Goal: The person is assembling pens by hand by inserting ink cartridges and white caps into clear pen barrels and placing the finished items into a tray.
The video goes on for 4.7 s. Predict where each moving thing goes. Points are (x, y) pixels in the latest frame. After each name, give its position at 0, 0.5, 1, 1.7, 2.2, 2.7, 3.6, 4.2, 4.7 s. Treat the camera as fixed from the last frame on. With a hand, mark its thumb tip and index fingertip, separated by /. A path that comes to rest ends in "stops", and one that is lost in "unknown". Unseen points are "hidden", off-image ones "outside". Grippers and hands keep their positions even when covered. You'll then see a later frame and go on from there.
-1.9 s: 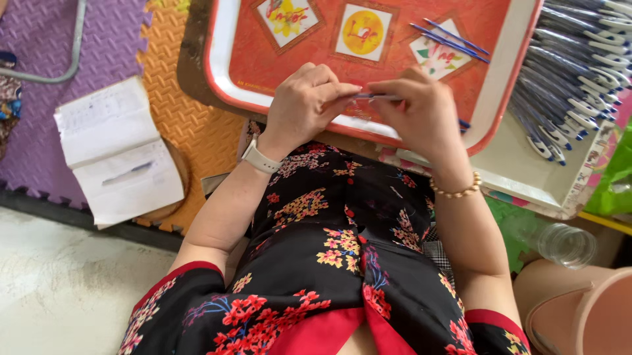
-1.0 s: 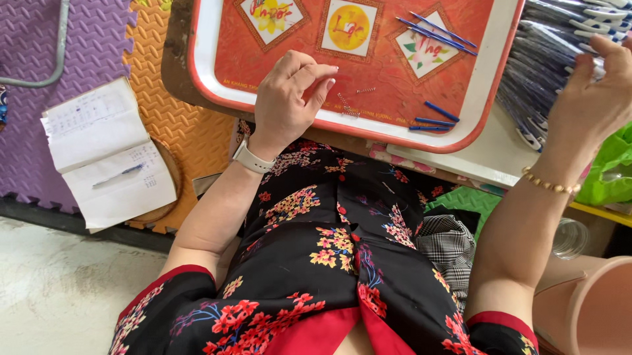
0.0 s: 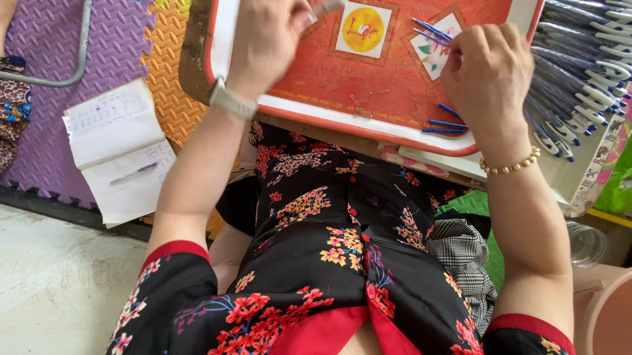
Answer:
clear pen barrel with white clip: (321, 10) (338, 61) (341, 71) (344, 76) stops
thin blue ink cartridge: (436, 38) (406, 78) (407, 80) (394, 86) (399, 82) (378, 77) hidden hidden hidden
short blue pen plunger: (447, 124) hidden hidden hidden hidden hidden (441, 122) (407, 81) (392, 78)
left hand: (309, 8)/(302, 16) (329, 62)/(323, 63) (334, 72)/(327, 71) (336, 76)/(329, 75) (334, 75)/(327, 72) (335, 77)/(328, 74) (335, 79)/(346, 65) (336, 80)/(346, 67) (335, 80)/(345, 71)
right hand: (461, 49)/(463, 53) (426, 79)/(410, 76) (390, 87)/(405, 87) (387, 84)/(385, 83) (400, 83)/(392, 77) (385, 77)/(378, 69) (442, 121)/(449, 117) (408, 81)/(399, 77) (377, 80)/(373, 74)

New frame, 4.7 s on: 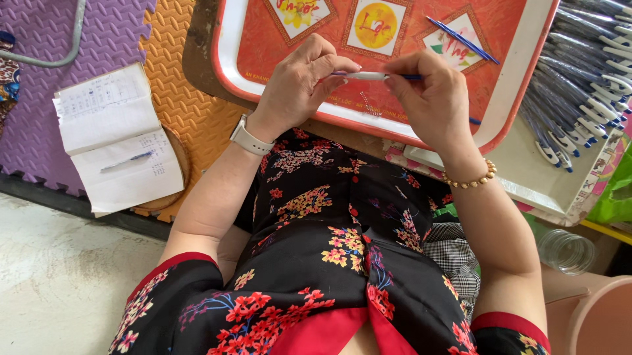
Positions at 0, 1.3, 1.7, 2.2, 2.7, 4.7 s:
left hand: (348, 76)/(358, 67) (348, 76)/(354, 67) (348, 76)/(356, 64) (347, 75)/(358, 66) (354, 82)/(358, 69) outside
right hand: (389, 78)/(386, 72) (377, 64)/(373, 46) (389, 60)/(389, 66) (387, 64)/(389, 72) (387, 66)/(388, 72) (518, 99)/(517, 96)

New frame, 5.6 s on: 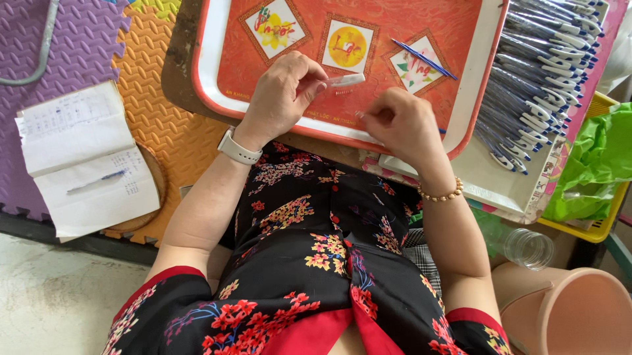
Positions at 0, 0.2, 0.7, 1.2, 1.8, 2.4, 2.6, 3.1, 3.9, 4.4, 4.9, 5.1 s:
clear pen barrel with white clip: (334, 82) (337, 90) (337, 93) (339, 97) (339, 95) (337, 89) (337, 88) (335, 84) (331, 73) (334, 82) stops
thin blue ink cartridge: (425, 58) (425, 58) (425, 58) (425, 58) (425, 58) (427, 61) (429, 63) (403, 54) (405, 17) (416, 42) (398, 54) (398, 60)
small metal spring: (360, 116) (370, 109) (375, 101) (368, 99) hidden hidden hidden hidden hidden hidden hidden hidden
left hand: (327, 81)/(323, 80) (328, 88)/(325, 86) (328, 91)/(325, 89) (332, 95)/(327, 93) (329, 94)/(328, 92) (327, 89)/(325, 86) (327, 87)/(325, 84) (325, 83)/(321, 81) (319, 74)/(318, 74) (324, 81)/(322, 82) stops
right hand: (367, 120)/(373, 121) (375, 113)/(369, 97) (382, 105)/(383, 105) (372, 100)/(370, 95) (413, 86)/(410, 72) (443, 64)/(445, 65) (445, 67)/(449, 64) (422, 76)/(423, 69) (415, 43)/(416, 24) (408, 44)/(459, 6) (397, 55)/(436, 29) (411, 60)/(438, 46)

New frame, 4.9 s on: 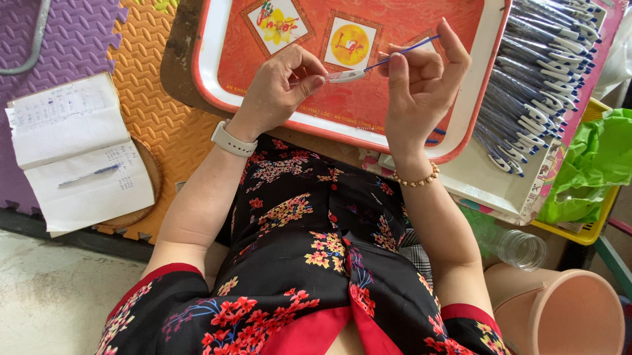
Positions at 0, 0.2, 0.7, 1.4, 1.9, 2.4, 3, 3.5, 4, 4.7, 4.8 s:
short blue pen plunger: hidden hidden hidden (421, 107) (429, 110) (399, 81) (378, 88) (386, 73) hidden hidden hidden
left hand: (325, 76)/(321, 77) (327, 76)/(322, 76) (322, 77)/(320, 77) (324, 79)/(321, 78) (323, 80)/(321, 79) (326, 82)/(324, 80) (326, 84)/(325, 83) (326, 82)/(332, 83) stops
right hand: (401, 53)/(441, 28) (414, 58)/(442, 45) (392, 109)/(397, 89) (415, 129)/(432, 120) (434, 120)/(444, 113) (404, 96)/(401, 79) (388, 95)/(375, 83) (404, 70)/(411, 69) (370, 75)/(371, 76) (370, 80)/(369, 77) (369, 84)/(370, 81)

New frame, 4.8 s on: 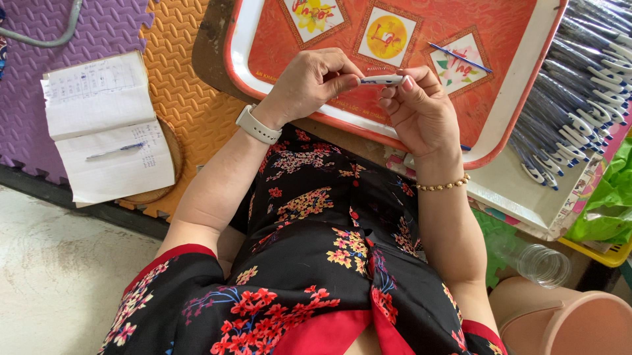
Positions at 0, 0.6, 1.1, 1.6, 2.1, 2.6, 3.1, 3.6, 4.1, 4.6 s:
clear pen barrel with white clip: (369, 80) (374, 74) (384, 68) (383, 69) (381, 71) (385, 75) (425, 98) (554, 86) (592, 71) hidden
left hand: (361, 79)/(365, 81) (364, 75)/(364, 79) (360, 72)/(364, 68) (359, 73)/(362, 69) (359, 77)/(362, 70) (368, 80)/(370, 72) (367, 101)/(368, 98) (367, 101)/(361, 97) (366, 95)/(359, 95) (352, 51)/(349, 59)
right hand: (405, 81)/(407, 77) (416, 72)/(416, 76) (438, 71)/(434, 72) (434, 72)/(431, 65) (430, 74)/(426, 73) (410, 76)/(427, 66) (461, 96)/(485, 95) (602, 100)/(621, 106) (618, 97)/outside (450, 141)/(463, 138)

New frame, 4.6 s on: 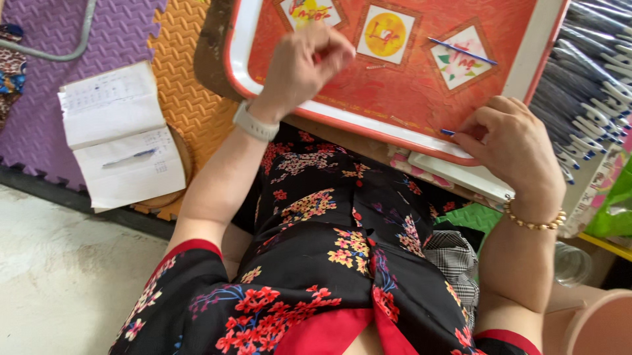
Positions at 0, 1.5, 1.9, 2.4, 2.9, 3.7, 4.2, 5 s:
clear pen barrel with white clip: hidden (359, 36) (361, 44) (360, 46) (359, 47) (363, 45) (361, 47) (364, 52)
thin blue ink cartridge: (462, 51) hidden hidden (417, 54) (446, 58) (437, 57) (434, 62) hidden
small metal spring: (376, 66) (394, 45) hidden hidden hidden hidden hidden hidden
left hand: (350, 50)/(348, 59) (341, 43)/(356, 31) (343, 50)/(359, 34) (346, 50)/(361, 38) (348, 53)/(360, 41) (351, 51)/(360, 38) (349, 52)/(358, 42) (352, 57)/(360, 50)
right hand: (457, 137)/(470, 133) (401, 47)/(405, 49) (394, 41)/(394, 42) (398, 40)/(396, 40) (454, 62)/(453, 49) (449, 64)/(436, 50) (448, 68)/(430, 60) (456, 87)/(457, 78)

